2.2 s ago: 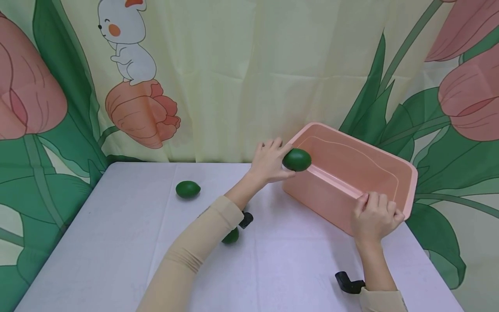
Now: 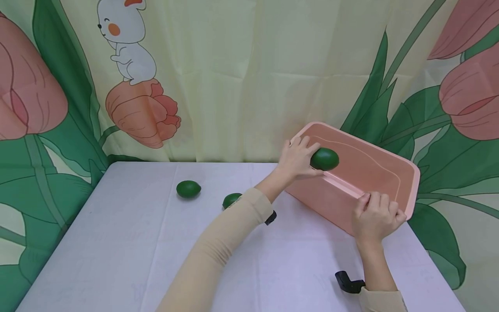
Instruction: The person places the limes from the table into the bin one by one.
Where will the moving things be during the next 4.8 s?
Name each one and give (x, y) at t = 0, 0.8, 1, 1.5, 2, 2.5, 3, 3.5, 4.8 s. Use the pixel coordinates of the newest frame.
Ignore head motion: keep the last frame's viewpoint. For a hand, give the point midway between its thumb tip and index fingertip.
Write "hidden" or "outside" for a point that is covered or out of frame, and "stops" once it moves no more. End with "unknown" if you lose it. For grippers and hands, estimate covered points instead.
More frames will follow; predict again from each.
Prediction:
green lime: (324, 159) (333, 162) (336, 162) (338, 161) (336, 163) (333, 170) hidden hidden hidden
left hand: (325, 161) (334, 162) (336, 161) (339, 159) (338, 162) (336, 161) (332, 160) (328, 159) (322, 171)

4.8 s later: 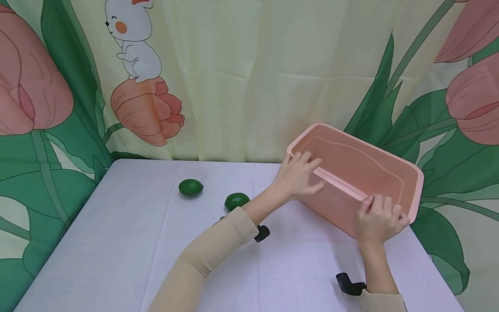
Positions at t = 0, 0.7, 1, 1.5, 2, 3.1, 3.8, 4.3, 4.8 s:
left hand: (326, 172) (310, 186) (300, 189) (287, 198) (275, 206) (255, 213) (245, 216) (238, 220) (230, 224)

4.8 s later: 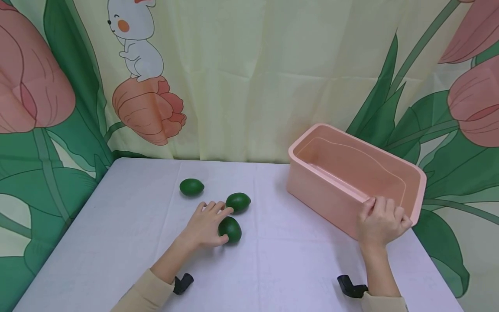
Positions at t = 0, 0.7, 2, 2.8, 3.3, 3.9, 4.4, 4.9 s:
green lime: (229, 230) (229, 230) (228, 229) (231, 229) (232, 228) (234, 227) (235, 223) (238, 216)
left hand: (231, 224) (228, 227) (228, 228) (231, 230) (233, 231) (235, 229) (237, 225) (241, 219)

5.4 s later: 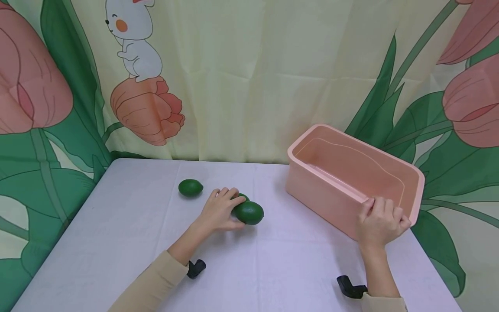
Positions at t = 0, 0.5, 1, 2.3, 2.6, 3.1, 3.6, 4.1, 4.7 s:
green lime: (249, 212) (255, 208) (262, 202) (277, 189) (280, 185) (285, 179) (292, 172) (298, 168) (305, 164)
left hand: (247, 214) (254, 210) (259, 203) (275, 191) (278, 187) (284, 182) (290, 175) (297, 170) (304, 166)

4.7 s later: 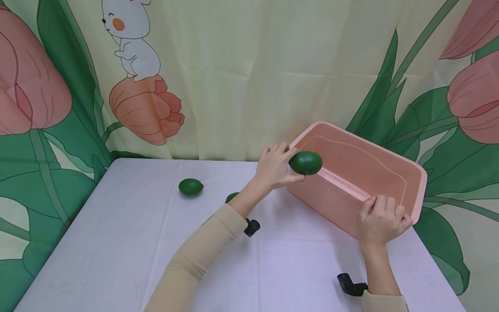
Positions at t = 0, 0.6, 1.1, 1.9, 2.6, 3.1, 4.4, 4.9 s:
green lime: (306, 163) (315, 159) (321, 157) (331, 159) (341, 159) (343, 160) (345, 166) (355, 192)
left hand: (304, 165) (313, 161) (320, 158) (330, 160) (339, 159) (341, 160) (344, 166) (343, 165)

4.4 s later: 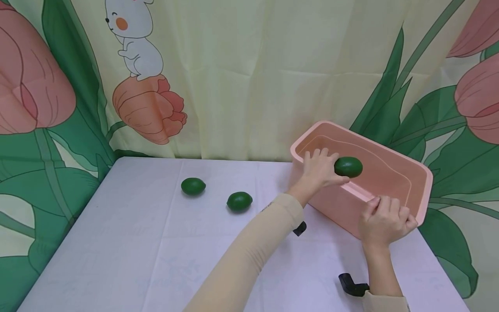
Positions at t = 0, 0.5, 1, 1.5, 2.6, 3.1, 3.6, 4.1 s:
green lime: (348, 167) (358, 194) (358, 194) (358, 194) (358, 194) (358, 194) hidden hidden
left hand: (348, 167) (347, 166) (345, 165) (342, 166) (331, 172) (324, 177) (318, 182) (310, 186)

